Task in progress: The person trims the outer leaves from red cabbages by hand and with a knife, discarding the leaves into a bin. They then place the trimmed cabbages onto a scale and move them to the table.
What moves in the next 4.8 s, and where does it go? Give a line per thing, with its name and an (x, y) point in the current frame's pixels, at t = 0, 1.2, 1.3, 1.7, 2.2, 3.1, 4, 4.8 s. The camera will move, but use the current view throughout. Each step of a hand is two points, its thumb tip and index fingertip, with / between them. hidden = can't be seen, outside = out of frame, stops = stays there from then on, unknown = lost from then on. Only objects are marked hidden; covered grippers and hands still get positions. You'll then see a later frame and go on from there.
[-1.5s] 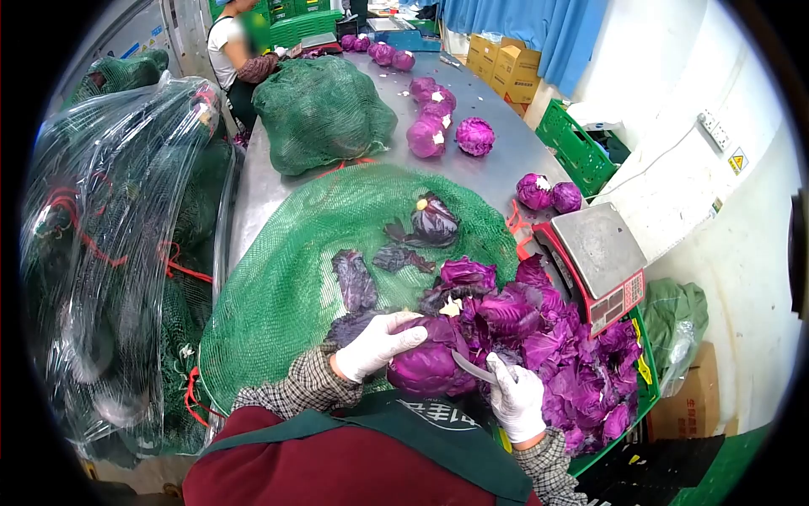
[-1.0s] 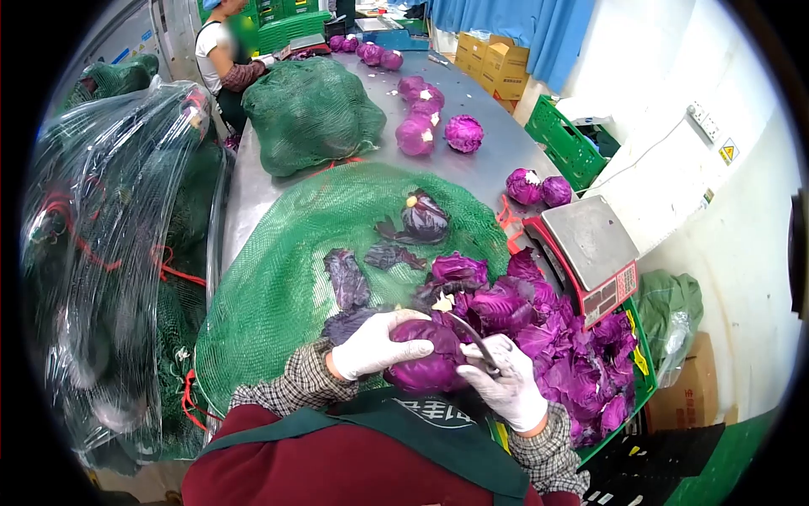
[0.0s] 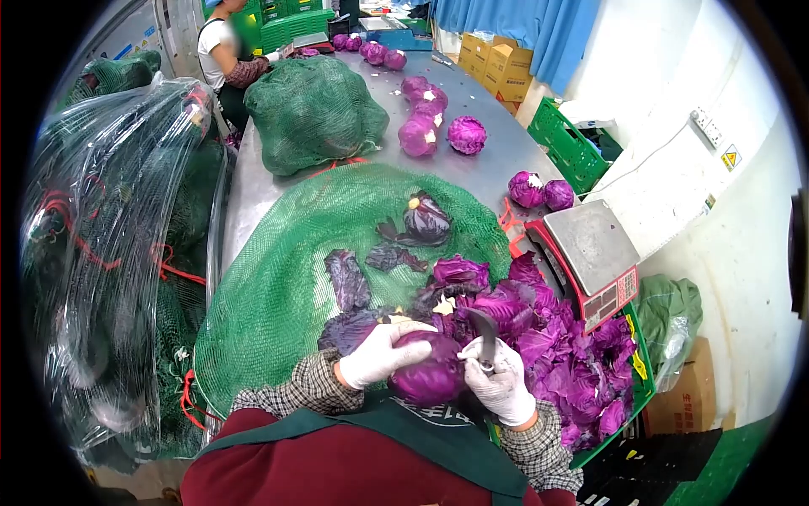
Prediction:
curved knife: (488, 344) (498, 330) (486, 334) (483, 334) (438, 325) (443, 317) (512, 323) (579, 358)
red cabbage: (427, 367) (429, 334) (422, 335) (411, 331) (415, 341) (418, 334) (405, 353) (513, 351)
left hand: (426, 346)/(436, 332) (399, 354)/(421, 294) (395, 339)/(420, 300) (416, 367)/(401, 295) (424, 361)/(408, 302) (437, 350)/(416, 301) (399, 393)/(398, 320) (527, 369)/(537, 323)
right hand: (464, 366)/(464, 358) (455, 366)/(464, 316) (446, 368)/(459, 317) (453, 354)/(458, 322) (438, 345)/(442, 327) (443, 329)/(445, 324) (511, 353)/(509, 342) (557, 387)/(572, 367)

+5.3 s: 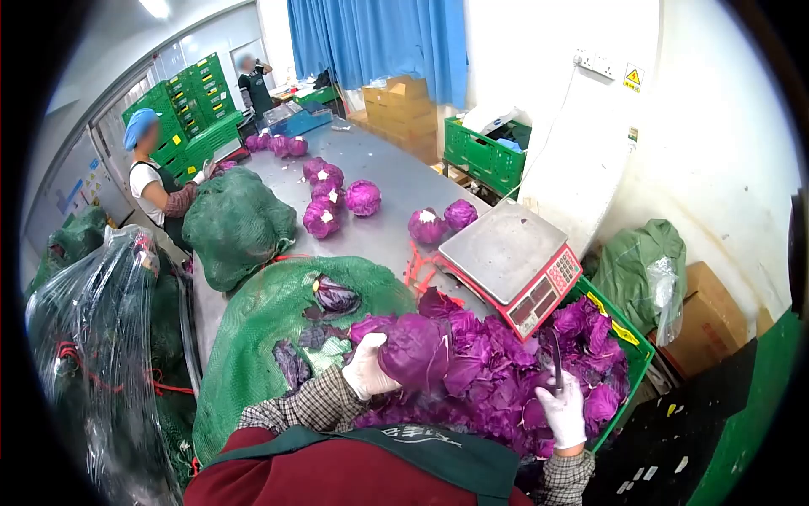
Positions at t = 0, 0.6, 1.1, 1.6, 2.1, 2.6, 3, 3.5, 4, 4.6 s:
curved knife: (557, 367) (569, 309) (583, 332) (579, 328) (567, 332) (475, 405) (379, 404) (356, 408) (351, 400) (348, 370)
red cabbage: (412, 350) (424, 377) (427, 188) (429, 200) (421, 204) stops
red cabbage: (335, 297) (335, 297) (335, 297) (335, 297) (335, 297) (339, 294) (302, 364) (324, 396) stops
left hand: (388, 337)/(429, 327) (444, 310)/(494, 351) (441, 187)/(421, 169) (427, 186)/(419, 186) (290, 303)/(283, 305) (338, 277)/(334, 280) (311, 385)/(305, 350) (340, 418)/(308, 370) (341, 412)/(309, 368) (335, 424)/(303, 388)
right hand: (540, 391)/(550, 374) (556, 323)/(557, 325) (562, 340)/(561, 344) (556, 344)/(557, 349) (543, 342)/(548, 331) (452, 443)/(446, 434) (369, 430)/(366, 424) (362, 428)/(367, 422) (357, 416)/(362, 414) (343, 400)/(337, 384)

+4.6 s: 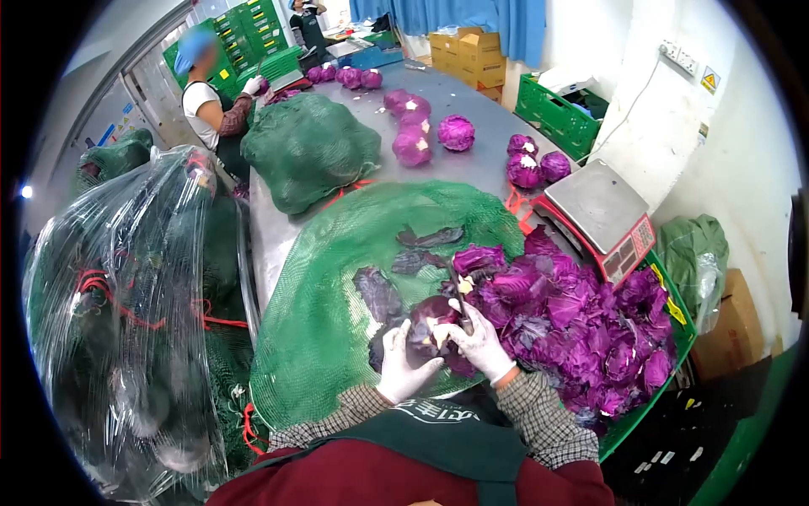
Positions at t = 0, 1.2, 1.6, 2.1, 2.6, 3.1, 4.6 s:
curved knife: (460, 301) (496, 272) (524, 243) (466, 292) (466, 306) (470, 311) (457, 295)
red cabbage: (432, 324) (424, 332) (433, 330) (448, 323) (447, 327) (447, 318) (436, 302)
left hand: (437, 361)/(405, 319) (426, 359)/(401, 307) (443, 362)/(419, 298) (460, 356)/(436, 290) (449, 354)/(440, 297) (452, 340)/(444, 295) (453, 322)/(423, 272)
right hand: (449, 334)/(447, 316) (508, 303)/(507, 295) (521, 271)/(526, 254) (467, 301)/(469, 299) (471, 321)/(463, 306) (473, 326)/(471, 319) (461, 311)/(461, 287)

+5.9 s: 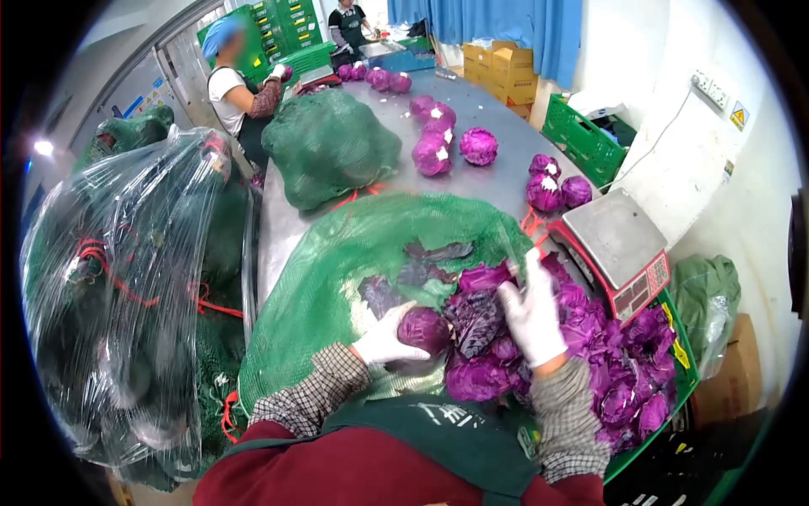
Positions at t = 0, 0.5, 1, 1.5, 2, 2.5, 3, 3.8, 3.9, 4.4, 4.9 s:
curved knife: (516, 263) (459, 319) (500, 290) (461, 329) (508, 298) (475, 326) (507, 302) (455, 320) (453, 323) (448, 322) (481, 292)
red cabbage: (422, 333) (427, 332) (395, 330) (419, 329) (421, 345) (424, 332) (421, 350) (427, 338) (427, 340) (426, 337) (410, 340)
left hand: (425, 359)/(411, 304) (429, 352)/(415, 304) (349, 323)/(397, 295) (378, 307)/(424, 299) (379, 336)/(437, 309) (391, 316)/(422, 306) (391, 313)/(434, 319) (432, 363)/(414, 307) (433, 365)/(416, 309) (436, 363)/(416, 308) (406, 360)/(389, 310)
right hand: (503, 290)/(525, 257) (464, 331)/(467, 325) (483, 325)/(491, 300) (460, 360)/(462, 342) (492, 325)/(496, 303) (459, 355)/(466, 326) (483, 332)/(480, 323) (457, 348)/(456, 330) (457, 348)/(459, 328) (452, 341)/(457, 319) (481, 316)/(478, 313)

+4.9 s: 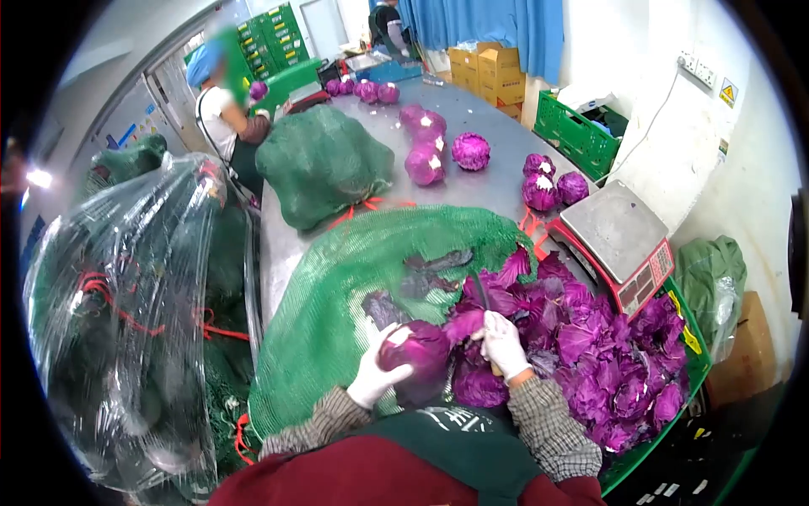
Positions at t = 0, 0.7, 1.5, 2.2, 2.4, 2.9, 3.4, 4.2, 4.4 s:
curved knife: (483, 299) (436, 323) (486, 311) (549, 285) (500, 306) (461, 334) (455, 348) (484, 316) (484, 299)
red cabbage: (415, 353) (410, 346) (387, 317) (417, 378) (410, 366) (432, 358) (435, 353) (390, 357) (356, 350)
left hand: (412, 373)/(392, 325) (404, 378)/(405, 302) (342, 313)/(382, 287) (377, 355)/(438, 341) (361, 367)/(425, 325) (439, 385)/(421, 327) (450, 378)/(423, 327) (369, 363)/(386, 333) (314, 359)/(342, 320)
right hand: (485, 323)/(482, 320) (444, 359)/(440, 325) (462, 352)/(470, 322) (511, 314)/(519, 309) (481, 340)/(487, 310) (450, 368)/(456, 336) (459, 371)/(464, 347) (481, 330)/(475, 331) (477, 343)/(485, 317)

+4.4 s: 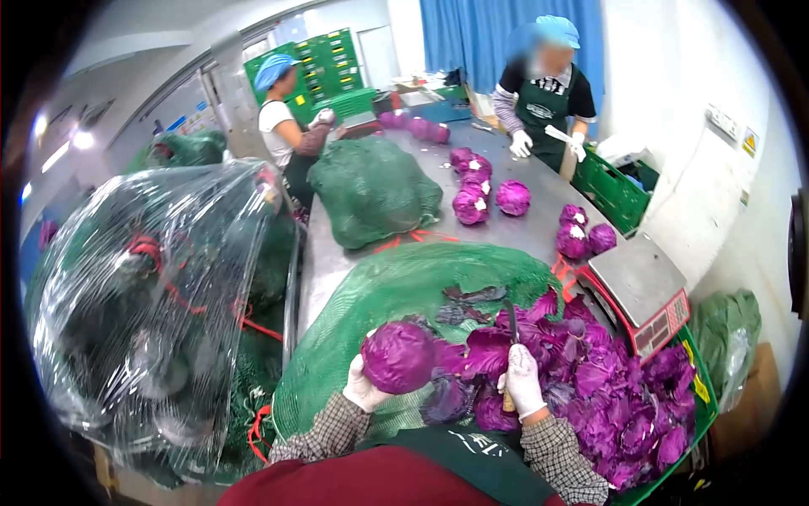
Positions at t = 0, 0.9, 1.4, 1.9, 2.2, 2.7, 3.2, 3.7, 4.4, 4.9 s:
curved knife: (513, 331) (483, 336) (520, 341) (527, 355) (503, 363) (635, 395) (585, 468) (582, 454) (589, 444) (609, 347)
red cabbage: (398, 357) (451, 355) (412, 329) (461, 360) (473, 374) (571, 334) (651, 280) (649, 269) (646, 267) (603, 205)
left hand: (360, 358)/(389, 329) (439, 359)/(438, 323) (376, 313)/(438, 316) (440, 369)/(467, 321) (469, 399)/(489, 339) (583, 334)/(587, 307) (663, 292)/(656, 246) (655, 268)/(645, 238) (647, 288)/(645, 239) (611, 223)/(593, 187)
right hand: (502, 371)/(512, 349) (476, 374)/(482, 362) (503, 369)/(513, 351) (483, 385)/(501, 350) (491, 386)/(496, 357) (599, 413)/(603, 403) (563, 469)/(561, 461) (559, 468)/(558, 459) (567, 451)/(567, 442) (602, 367)/(608, 353)

